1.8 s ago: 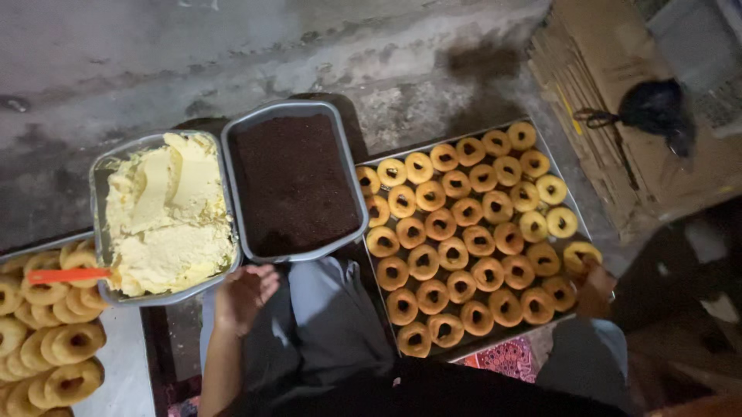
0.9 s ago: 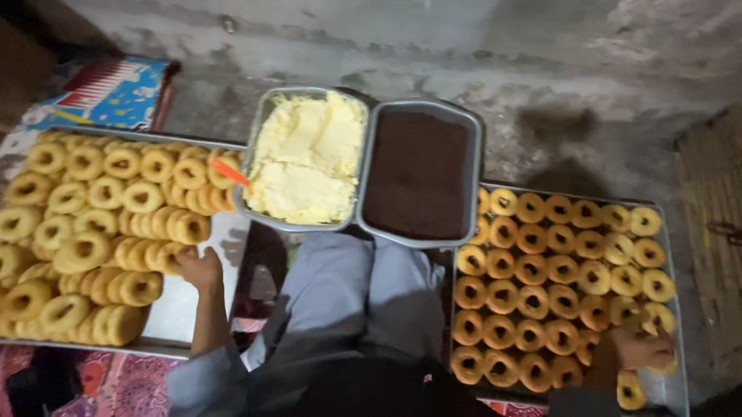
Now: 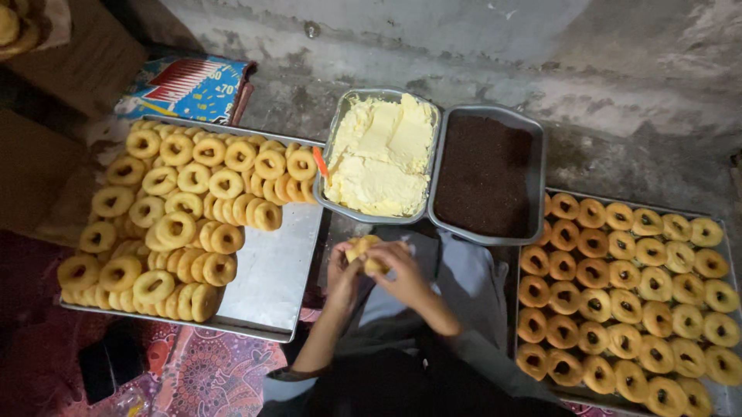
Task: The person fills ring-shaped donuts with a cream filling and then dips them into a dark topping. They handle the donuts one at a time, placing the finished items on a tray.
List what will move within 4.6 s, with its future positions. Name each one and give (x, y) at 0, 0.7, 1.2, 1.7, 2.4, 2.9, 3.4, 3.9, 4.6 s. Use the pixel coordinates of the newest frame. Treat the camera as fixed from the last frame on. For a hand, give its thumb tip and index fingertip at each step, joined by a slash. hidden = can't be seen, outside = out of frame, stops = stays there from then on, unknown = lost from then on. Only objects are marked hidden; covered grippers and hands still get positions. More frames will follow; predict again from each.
golden ring donut: (371, 257) (374, 207) (376, 198) (385, 191) (367, 220) (372, 228) (475, 196) (510, 203) (484, 197)
golden ring donut: (358, 250) (347, 252) (354, 239) (360, 237) (362, 241) (364, 240) (431, 233) (479, 199) (486, 191)
left hand: (361, 259)/(351, 250) (326, 246)/(346, 241) (334, 236)/(354, 228) (340, 235)/(357, 227) (341, 236)/(360, 228) (347, 236)/(363, 227) (418, 235)/(425, 235) (471, 212)/(470, 206) (457, 202)/(468, 201)
right hand: (373, 273)/(372, 254) (377, 229)/(370, 214) (378, 220)/(374, 209) (386, 213)/(383, 201) (371, 239)/(365, 226) (378, 250)/(371, 238) (473, 210)/(476, 198) (529, 212)/(521, 204) (498, 200)/(495, 192)

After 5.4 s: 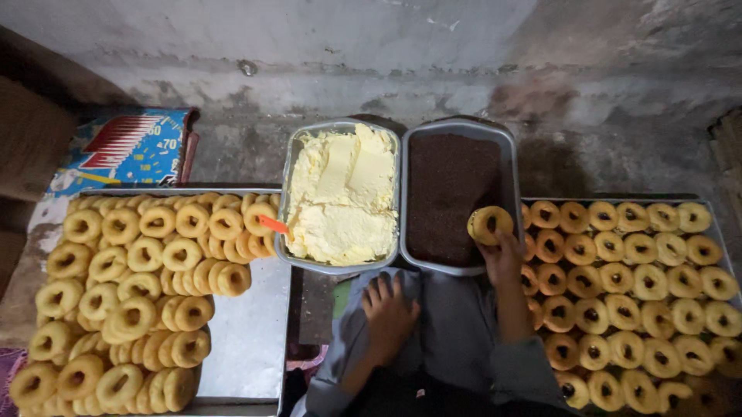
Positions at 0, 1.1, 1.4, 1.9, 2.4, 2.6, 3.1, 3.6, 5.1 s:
golden ring donut: (488, 228) (496, 223) (495, 224) (495, 221) (496, 220) (494, 220) (495, 221) (496, 221) (525, 236)
golden ring donut: (492, 225) (500, 221) (498, 221) (499, 219) (500, 218) (498, 218) (499, 219) (500, 219) (530, 235)
left hand: (416, 300)/(394, 272) (420, 293)/(395, 271) (417, 291)/(393, 270) (417, 287)/(393, 264) (417, 286)/(394, 266) (417, 287)/(394, 265) (417, 286)/(394, 265) (419, 288)/(395, 264) (419, 298)/(393, 271)
right hand: (501, 232)/(496, 225) (510, 232)/(510, 221) (507, 232)/(510, 222) (505, 228)/(500, 222) (505, 227)/(502, 220) (506, 226)/(500, 219) (505, 227)/(498, 220) (504, 227)/(501, 220) (533, 242)/(528, 233)

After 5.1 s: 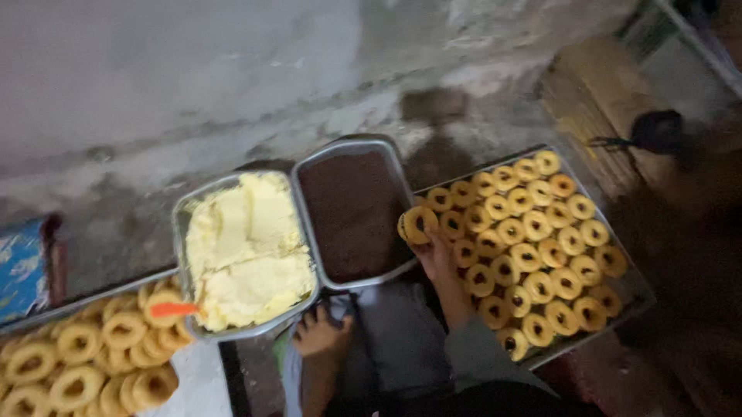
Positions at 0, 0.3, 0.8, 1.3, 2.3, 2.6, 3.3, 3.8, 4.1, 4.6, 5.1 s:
golden ring donut: (416, 227) (571, 245) (700, 300) (686, 298) (661, 298) hidden hidden hidden hidden hidden hidden
golden ring donut: (420, 225) (575, 241) (703, 297) (686, 296) (661, 297) hidden hidden hidden hidden hidden hidden
golden ring donut: outside outside outside outside outside outside outside outside outside outside (264, 400)
golden ring donut: outside outside outside outside outside outside outside outside outside outside (250, 412)
left hand: (350, 319)/(318, 302) (348, 313)/(318, 297) (322, 327)/(312, 312) (315, 330)/(309, 321) (271, 367)/(274, 353) outside outside outside outside outside (222, 403)/(254, 373)
right hand: (432, 227)/(427, 220) (576, 251)/(570, 242) (692, 297)/(689, 296) (668, 290)/(670, 289) (431, 334)/(434, 317) (297, 330)/(288, 312) (314, 360)/(322, 353) (330, 360)/(339, 343) (338, 361)/(347, 341) (308, 372)/(310, 340) (277, 400)/(264, 364)

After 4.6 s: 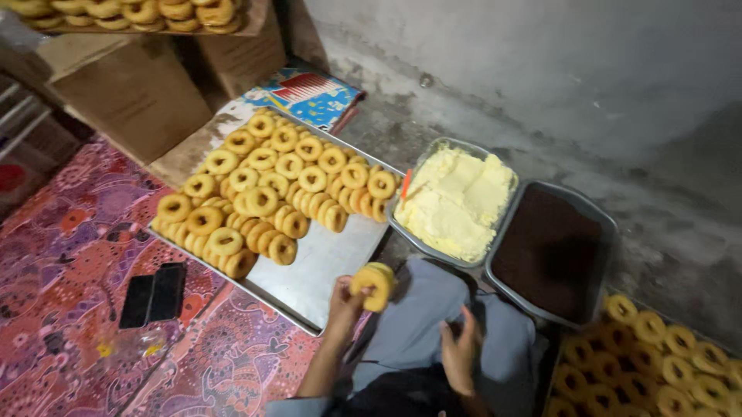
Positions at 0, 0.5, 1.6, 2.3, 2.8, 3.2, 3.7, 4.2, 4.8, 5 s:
golden ring donut: (377, 285) (418, 304) (466, 220) (453, 227) (439, 250) (455, 224) (448, 252) (463, 229) (571, 276) (582, 291)
golden ring donut: (368, 285) (408, 301) (413, 255) (414, 259) (415, 258) (418, 260) (421, 262) (423, 264) (511, 274) (561, 273)
left hand: (366, 292)/(359, 285) (394, 279)/(420, 285) (388, 245)/(410, 244) (392, 249)/(412, 248) (393, 251)/(413, 248) (397, 254)/(414, 250) (401, 257)/(417, 253) (401, 260)/(417, 256) (491, 268)/(501, 267) (546, 285)/(542, 274)
right hand: (442, 323)/(460, 306) (430, 312)/(437, 285) (455, 233)/(454, 220) (446, 246)/(444, 230) (433, 272)/(430, 258) (447, 240)/(447, 226) (440, 272)/(438, 257) (454, 242)/(452, 229) (550, 288)/(554, 277) (580, 299)/(586, 292)

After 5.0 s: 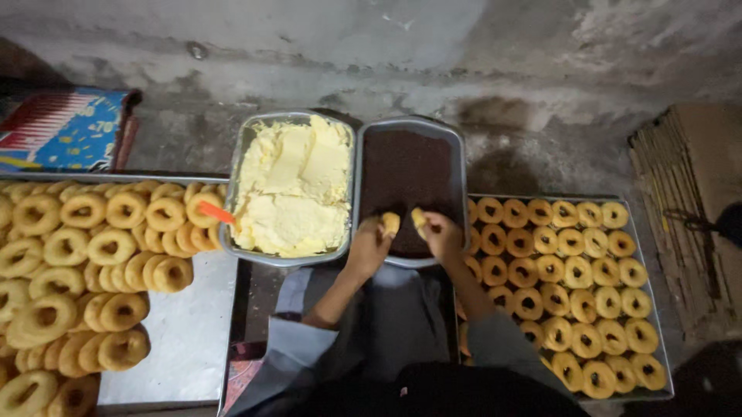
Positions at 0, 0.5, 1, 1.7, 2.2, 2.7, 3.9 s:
golden ring donut: (420, 224) (421, 211) (436, 210) (482, 213) (475, 213) stops
golden ring donut: (390, 225) (394, 215) (433, 214) (481, 216) (474, 217) stops
golden ring donut: (173, 275) (173, 275) (173, 275) (173, 275) (166, 274) (251, 292) (273, 254)
golden ring donut: (155, 272) (155, 272) (155, 272) (155, 272) (148, 272) (241, 297) (271, 278)
left hand: (389, 235)/(383, 226) (378, 217)/(389, 213) (408, 218)/(414, 213) (172, 341)/(171, 334) (171, 266)/(127, 271) (247, 293)/(228, 302) (238, 278)/(266, 267)
right hand: (426, 225)/(428, 216) (426, 223)/(424, 208) (448, 218)/(445, 209) (483, 213)/(481, 216) (501, 239)/(504, 236) (285, 334)/(270, 317) (280, 275)/(265, 265)

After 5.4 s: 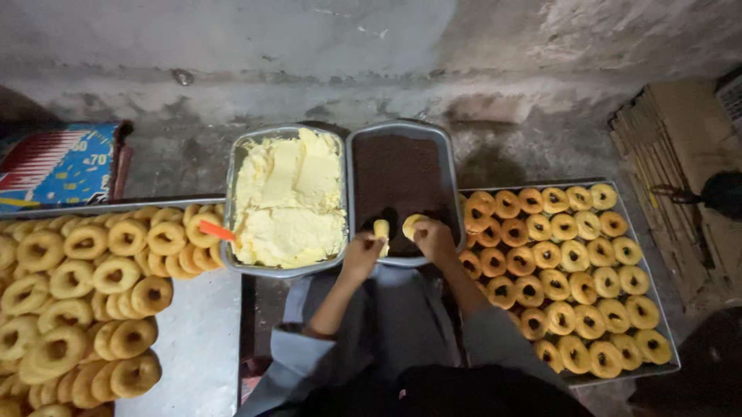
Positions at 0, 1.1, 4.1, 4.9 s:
golden ring donut: (415, 227) (506, 208) (467, 238) hidden
golden ring donut: (381, 235) (505, 212) (467, 241) hidden
left hand: (380, 242)/(375, 250) (378, 233)/(376, 224) unknown
right hand: (418, 227)/(418, 221) (508, 208)/(504, 205) (420, 298)/(427, 291) (255, 400)/(249, 390)

